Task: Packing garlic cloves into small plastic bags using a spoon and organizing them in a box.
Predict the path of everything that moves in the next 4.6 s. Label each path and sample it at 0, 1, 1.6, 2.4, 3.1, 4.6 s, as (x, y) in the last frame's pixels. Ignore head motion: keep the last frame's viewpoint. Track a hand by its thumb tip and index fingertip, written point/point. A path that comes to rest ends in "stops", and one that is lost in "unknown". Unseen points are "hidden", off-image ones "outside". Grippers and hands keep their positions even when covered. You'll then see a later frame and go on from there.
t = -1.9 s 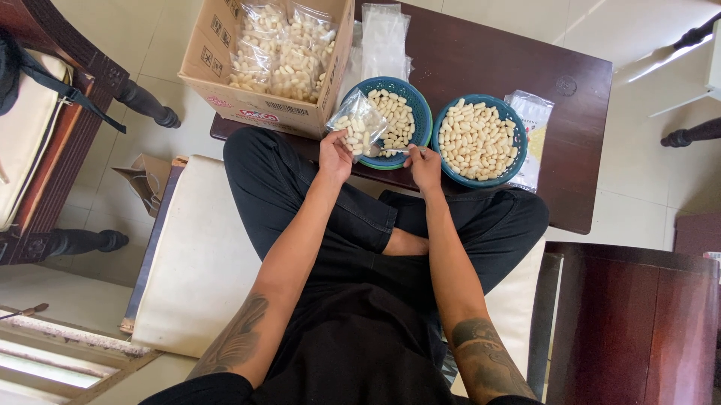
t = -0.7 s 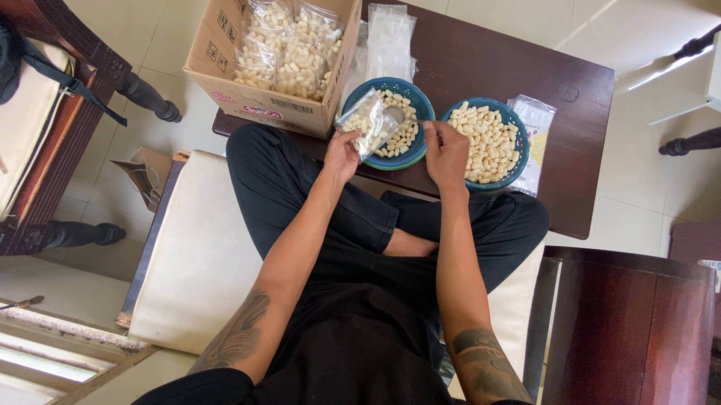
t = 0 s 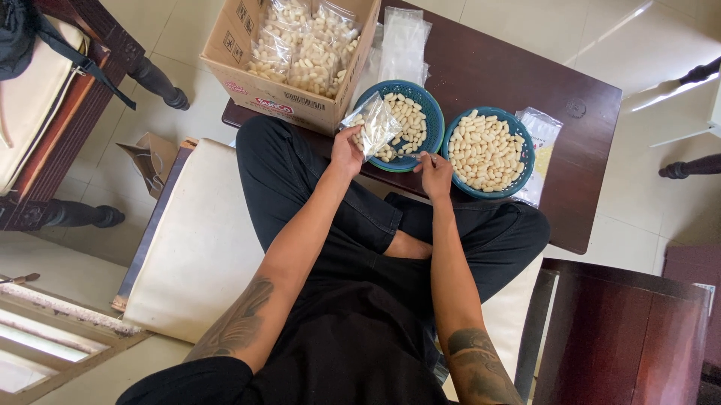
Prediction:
metal spoon: (412, 155) (443, 127) (420, 127) (408, 146) (408, 147) (422, 141)
right hand: (425, 152)/(415, 163) (470, 135)/(457, 140) (437, 123)/(428, 131) (424, 142)/(415, 151) (430, 145)/(421, 152) (439, 143)/(429, 152)

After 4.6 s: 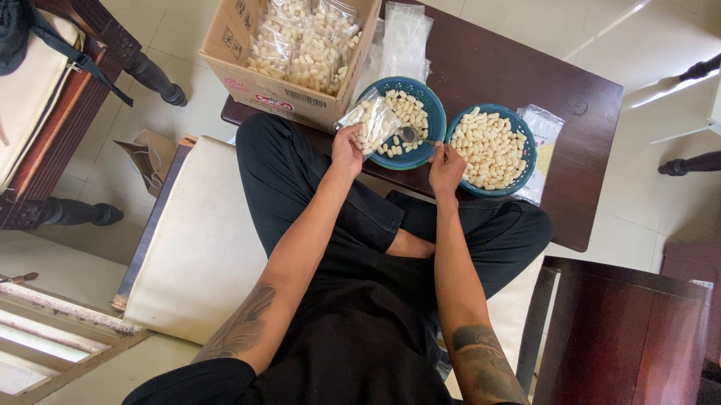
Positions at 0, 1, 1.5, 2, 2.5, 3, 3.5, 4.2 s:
metal spoon: (425, 139) (446, 128) (424, 131) (441, 114) (418, 145) (429, 140) (446, 126) (438, 127)
clear plastic bag full of garlic: (370, 121) (378, 126) (383, 128) (374, 119) (374, 119) (383, 125) (384, 125) (372, 124)
left hand: (360, 122)/(355, 122) (364, 126)/(368, 124) (375, 128)/(371, 121) (366, 123)/(363, 116) (364, 120)/(364, 117) (372, 121)/(372, 118) (376, 124)/(371, 116) (363, 120)/(364, 118)
right hand: (442, 142)/(432, 150) (473, 131)/(460, 139) (446, 128)/(436, 139) (463, 120)/(448, 129) (436, 146)/(426, 152) (452, 146)/(440, 150) (471, 131)/(459, 137) (456, 131)/(444, 145)

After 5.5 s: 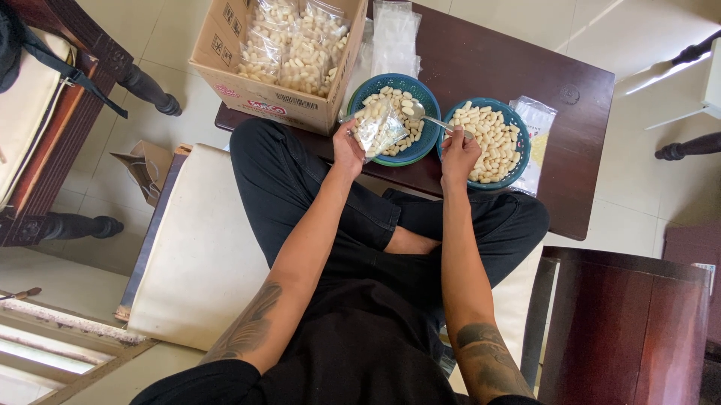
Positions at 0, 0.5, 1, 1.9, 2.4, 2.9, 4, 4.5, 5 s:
metal spoon: (436, 121) (419, 128) (426, 124) (429, 137) (421, 125) (429, 123) (425, 121) (436, 122) (425, 119)
left hand: (354, 116)/(363, 115) (358, 118)/(364, 118) (362, 125)/(355, 119) stops
right hand: (460, 127)/(448, 133) (437, 127)/(427, 135) (444, 129)/(435, 134) (449, 140)/(438, 144) (440, 122)/(430, 132) (450, 125)/(439, 132) (450, 121)/(438, 131) (462, 126)/(449, 132) (449, 121)/(437, 130)

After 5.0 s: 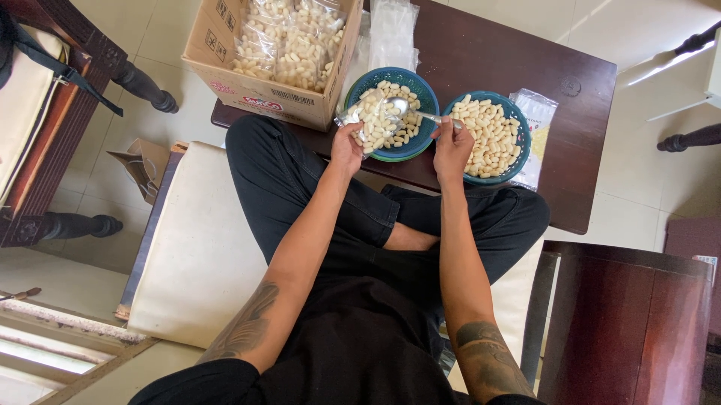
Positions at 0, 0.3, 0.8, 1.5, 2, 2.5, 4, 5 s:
metal spoon: (422, 114) (423, 113) (436, 118) (407, 128) stops
clear plastic bag full of garlic: (371, 120) (370, 120) (367, 114) (385, 116) (371, 114) (280, 23) (284, 51) (286, 71)
left hand: (360, 121)/(361, 118) (360, 121)/(360, 118) (359, 119)/(358, 110) (376, 131)/(371, 113) (371, 118)/(367, 101) (277, 23)/(271, 6) (310, 86)/(299, 90) (376, 89)/(373, 86)
right hand: (448, 115)/(435, 124) (448, 116)/(435, 125) (462, 126)/(448, 132) (399, 127)/(403, 123) (382, 121)/(388, 107) (301, 28)/(301, 12) (317, 57)/(318, 62) (372, 57)/(386, 35)

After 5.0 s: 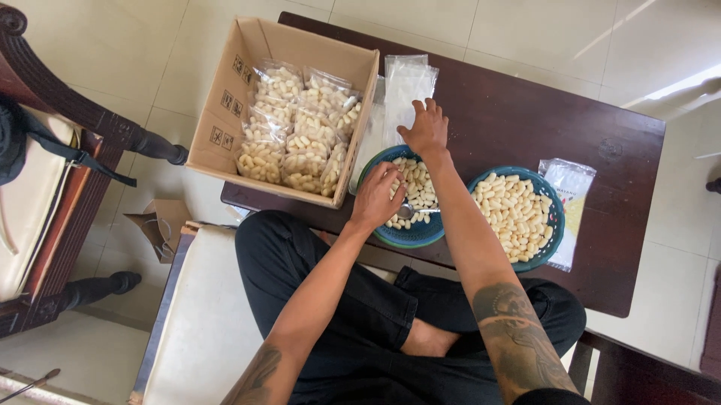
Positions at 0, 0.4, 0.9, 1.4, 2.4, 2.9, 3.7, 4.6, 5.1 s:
small clear plastic bag: (410, 92) (410, 92) (416, 106) (437, 209) (422, 245) (423, 256) (424, 242) (435, 268) (431, 267)
left hand: (404, 185)/(401, 182) (404, 177)/(400, 174) (406, 188)/(405, 182) (428, 223)/(413, 211) (416, 252)/(411, 249) (412, 269)/(408, 271) (400, 251)/(397, 259) (433, 294)/(420, 299) (427, 295)/(417, 300)
right hand: (400, 128)/(415, 104) (403, 132)/(416, 113) (414, 117)/(414, 115) (452, 229)/(449, 229) (423, 264)/(424, 261) (434, 259)/(432, 254) (430, 255)/(436, 257) (460, 264)/(438, 231) (450, 256)/(434, 223)

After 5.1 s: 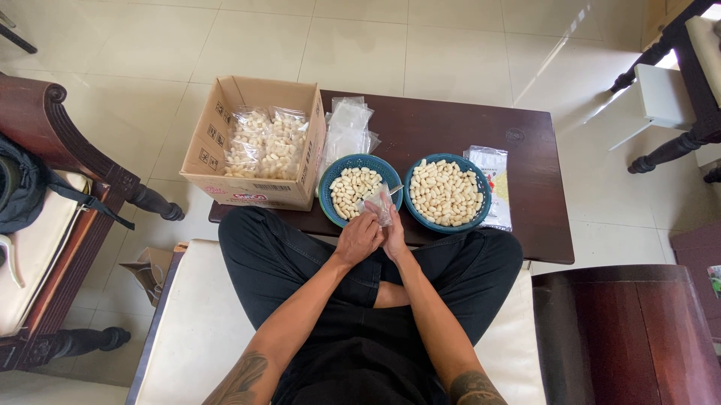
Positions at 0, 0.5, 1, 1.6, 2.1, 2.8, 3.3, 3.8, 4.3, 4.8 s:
metal spoon: (393, 190) (393, 190) (393, 190) (379, 198) (372, 204) (374, 206) (376, 180) (394, 186) (394, 171) (384, 170)
small clear plastic bag: (379, 206) (380, 211) (377, 228) (347, 199) (336, 190) (343, 191) (350, 196) (359, 202) (372, 193) (357, 185)
left hand: (379, 225)/(373, 232) (385, 237)/(376, 197) (358, 249)/(384, 205) (358, 218)/(338, 181) (353, 206)/(326, 175) (359, 206)/(330, 172) (355, 216)/(339, 175) (362, 219)/(347, 178) (354, 217)/(343, 181) (340, 191)/(341, 191)
right hand: (396, 205)/(384, 192) (409, 198)/(381, 189) (407, 195)/(369, 202) (382, 194)/(382, 187) (389, 198)/(390, 197) (385, 208)/(382, 206) (397, 183)/(393, 180) (377, 197)/(380, 205) (383, 194)/(382, 194) (394, 187)/(388, 188)

